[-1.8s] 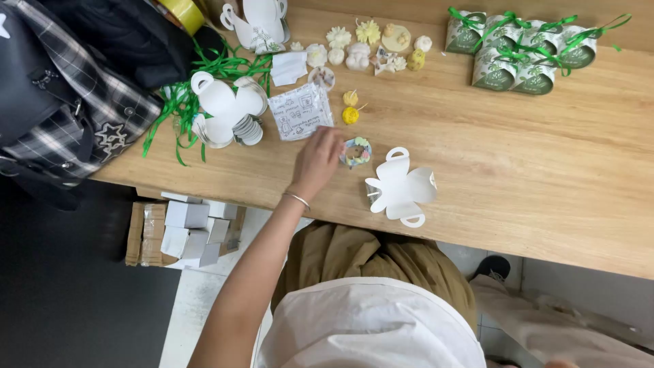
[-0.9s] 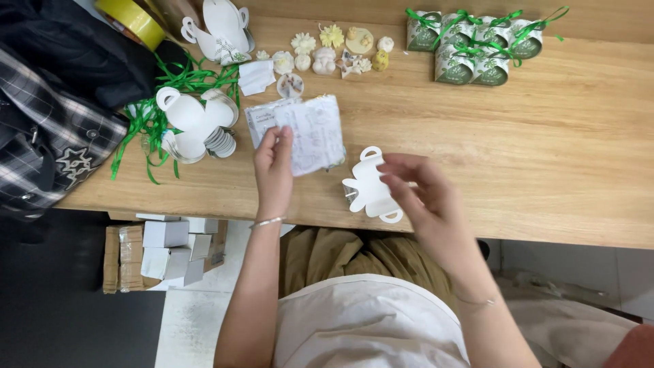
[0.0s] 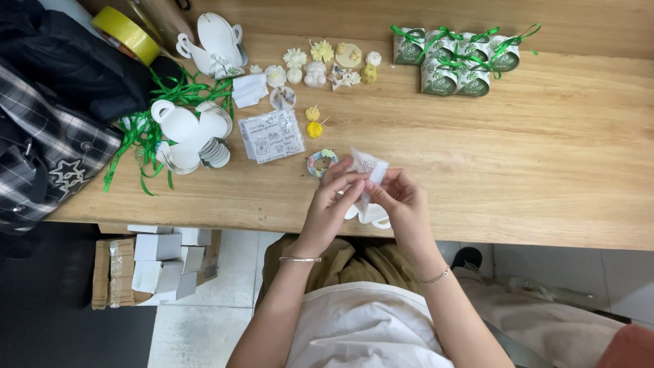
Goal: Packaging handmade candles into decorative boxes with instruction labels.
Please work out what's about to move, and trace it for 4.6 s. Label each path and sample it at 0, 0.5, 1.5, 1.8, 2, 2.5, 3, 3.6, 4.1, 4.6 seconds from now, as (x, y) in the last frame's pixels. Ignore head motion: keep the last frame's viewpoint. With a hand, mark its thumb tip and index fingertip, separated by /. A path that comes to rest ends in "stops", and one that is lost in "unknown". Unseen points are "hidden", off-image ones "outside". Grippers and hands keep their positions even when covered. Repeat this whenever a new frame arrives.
printed translucent bag: (368, 176) (352, 182) (367, 216) (352, 225) (348, 228) (347, 237) (338, 237) (352, 218) (356, 219) (352, 212)
left hand: (354, 181)/(365, 173) (346, 180)/(343, 180) (376, 235)/(372, 172) (357, 204)/(354, 192) (350, 203)/(347, 193) (347, 203)/(348, 201) (352, 216)/(349, 214) (358, 235)/(345, 172) (353, 237)/(356, 177) (352, 233)/(352, 174)
right hand: (370, 184)/(371, 175) (378, 185)/(377, 190) (373, 200)/(371, 192) (366, 204)/(369, 196) (361, 212)/(368, 203) (358, 213)/(359, 206) (356, 226)/(352, 225) (367, 202)/(351, 207) (369, 203)/(356, 211) (365, 209)/(358, 202)

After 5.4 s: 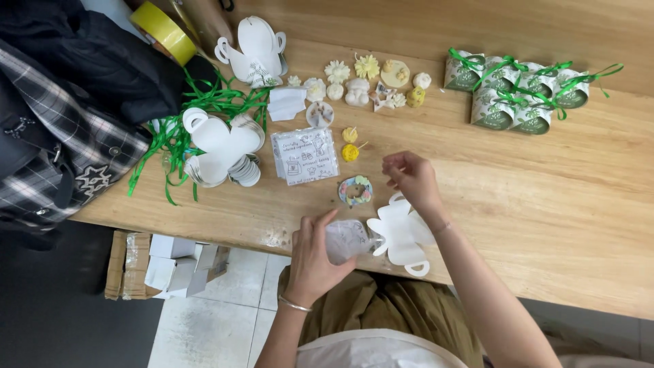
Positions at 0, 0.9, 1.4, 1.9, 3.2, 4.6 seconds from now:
printed translucent bag: (346, 240) (340, 238) (357, 254) (367, 259) (366, 262) (358, 255)
pale yellow candle: (349, 135) (366, 126) (409, 160) (437, 172) (441, 178) (440, 187)
left hand: (355, 259)/(335, 209) (348, 254)/(327, 209) (358, 270)/(348, 226) (366, 277)/(362, 235) (364, 278)/(363, 238) (360, 270)/(354, 233)
right hand: (387, 166)/(385, 162) (359, 128)/(368, 113) (402, 165)/(419, 140) (435, 191)/(449, 155) (459, 186)/(448, 155) (438, 204)/(447, 186)

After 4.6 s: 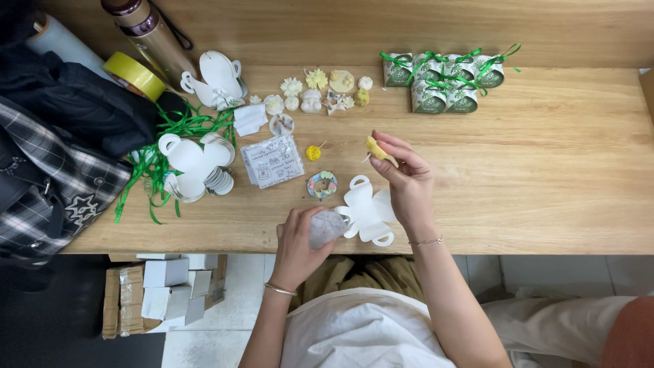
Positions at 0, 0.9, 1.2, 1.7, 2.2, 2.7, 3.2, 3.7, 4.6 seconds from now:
printed translucent bag: (327, 228) (328, 217) (335, 196) (350, 203) (329, 204) (338, 210) (341, 204) (337, 205) (360, 206)
pale yellow candle: (377, 149) (380, 151) (361, 172) (345, 201) (347, 196) (339, 216) (335, 208) (333, 215) (356, 217)
left hand: (331, 242)/(320, 208) (332, 233)/(321, 196) (341, 216)/(324, 170) (356, 230)/(346, 164) (309, 197)/(316, 187) (333, 206)/(342, 197) (316, 196)/(340, 190) (321, 201)/(340, 192) (348, 190)/(349, 193)
right hand: (377, 162)/(380, 145) (391, 156)/(388, 144) (369, 177)/(370, 170) (359, 203)/(353, 190) (358, 199)/(358, 187) (346, 210)/(343, 203) (389, 188)/(353, 190) (355, 214)/(348, 206) (387, 199)/(394, 174)

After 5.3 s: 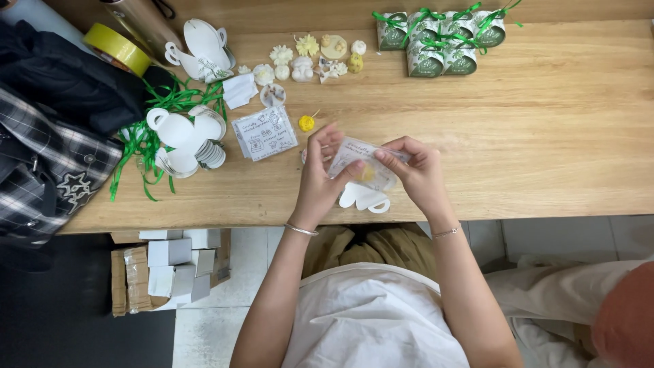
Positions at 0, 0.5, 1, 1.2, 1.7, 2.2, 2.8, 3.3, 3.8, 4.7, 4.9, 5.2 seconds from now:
printed translucent bag: (364, 166) (369, 172) (365, 162) (370, 169) (351, 159) (360, 166) (354, 156) (376, 179) (356, 183) (372, 196) (391, 184) (368, 181)
pale yellow candle: (365, 172) (368, 186) (365, 175) (371, 182) (355, 168) (362, 171) (359, 163) (375, 187) (352, 183) (371, 197) (390, 185) (371, 186)
green and white folding gift box: (365, 196) (365, 196) (365, 196) (365, 196) (365, 196) (365, 196) (365, 196) (365, 196) (365, 196) (365, 196) (380, 168) (374, 175)
left hand: (360, 160)/(341, 135) (376, 201)/(372, 151) (373, 185)/(359, 146) (373, 189)/(360, 141) (343, 164)/(339, 145) (340, 166)/(335, 149) (336, 166)/(332, 157) (356, 185)/(355, 170) (346, 170)/(339, 166) (364, 171)/(351, 159) (352, 171)/(336, 157) (356, 176)/(343, 147)
right hand: (378, 157)/(378, 152) (382, 151)/(381, 145) (386, 145)/(385, 136) (390, 147)/(390, 137) (379, 149)/(384, 122) (383, 158)/(376, 147) (388, 152)/(381, 144) (391, 162)/(386, 144) (369, 174)/(355, 171) (372, 201)/(371, 188) (387, 189)/(390, 180) (369, 186)/(378, 178)

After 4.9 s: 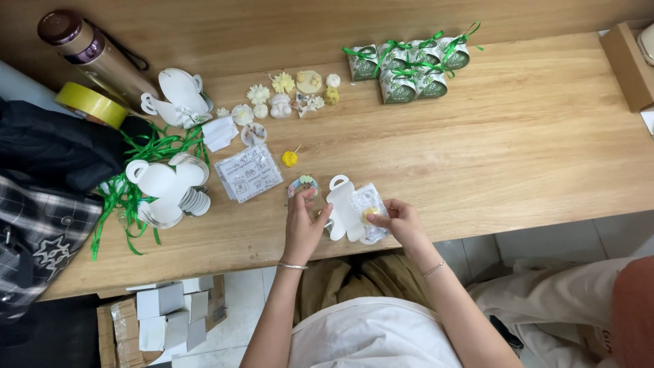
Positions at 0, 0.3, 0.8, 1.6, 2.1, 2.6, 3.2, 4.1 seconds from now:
printed translucent bag: (370, 213) (348, 210) (346, 212) (345, 214) hidden hidden hidden hidden
pale yellow candle: (369, 214) (351, 214) (350, 216) (347, 215) hidden hidden hidden hidden
left hand: (330, 204)/(313, 191) (335, 206)/(320, 179) (342, 220)/(332, 203) (337, 219)/(330, 204) (354, 225)/(347, 197) (354, 227)/(346, 200) (363, 241)/(339, 199) (345, 222)/(346, 199)
right hand: (366, 219)/(369, 208) (349, 215)/(358, 206) (349, 221)/(352, 207) (351, 220)/(347, 208) (357, 219)/(355, 211) (381, 215)/(389, 203) (364, 217)/(366, 206) (358, 210)/(353, 202)

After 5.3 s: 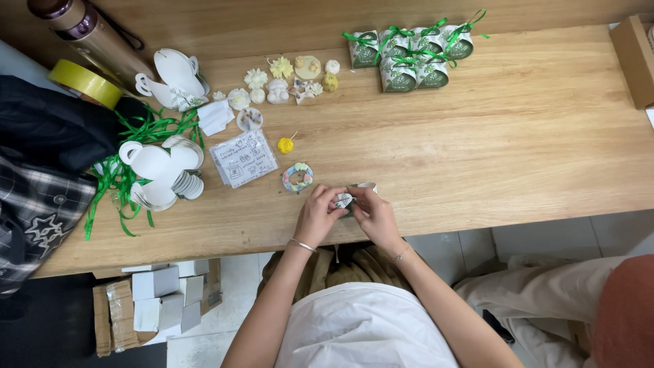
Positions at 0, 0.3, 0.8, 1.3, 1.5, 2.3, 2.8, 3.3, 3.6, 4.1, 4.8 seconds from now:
green and white folding gift box: (348, 200) (350, 200) (352, 201) (351, 206) (350, 205) (346, 203) (342, 204) (347, 204) (360, 171) (372, 71) (348, 76)
left hand: (346, 213)/(345, 189) (347, 212)/(342, 192) (349, 212)/(342, 199) (349, 211)/(339, 204) (348, 208)/(338, 203) (342, 205)/(341, 201) (341, 214)/(336, 198) (342, 229)/(332, 214) (342, 228)/(334, 217) (341, 227)/(333, 219) (316, 219)/(312, 211)
right hand: (355, 206)/(352, 192) (360, 204)/(357, 187) (354, 204)/(353, 196) (357, 209)/(354, 203) (358, 207)/(356, 202) (355, 211)/(352, 193) (343, 208)/(343, 199) (354, 209)/(354, 201) (372, 170)/(369, 165) (375, 68)/(373, 63) (330, 187)/(329, 167)

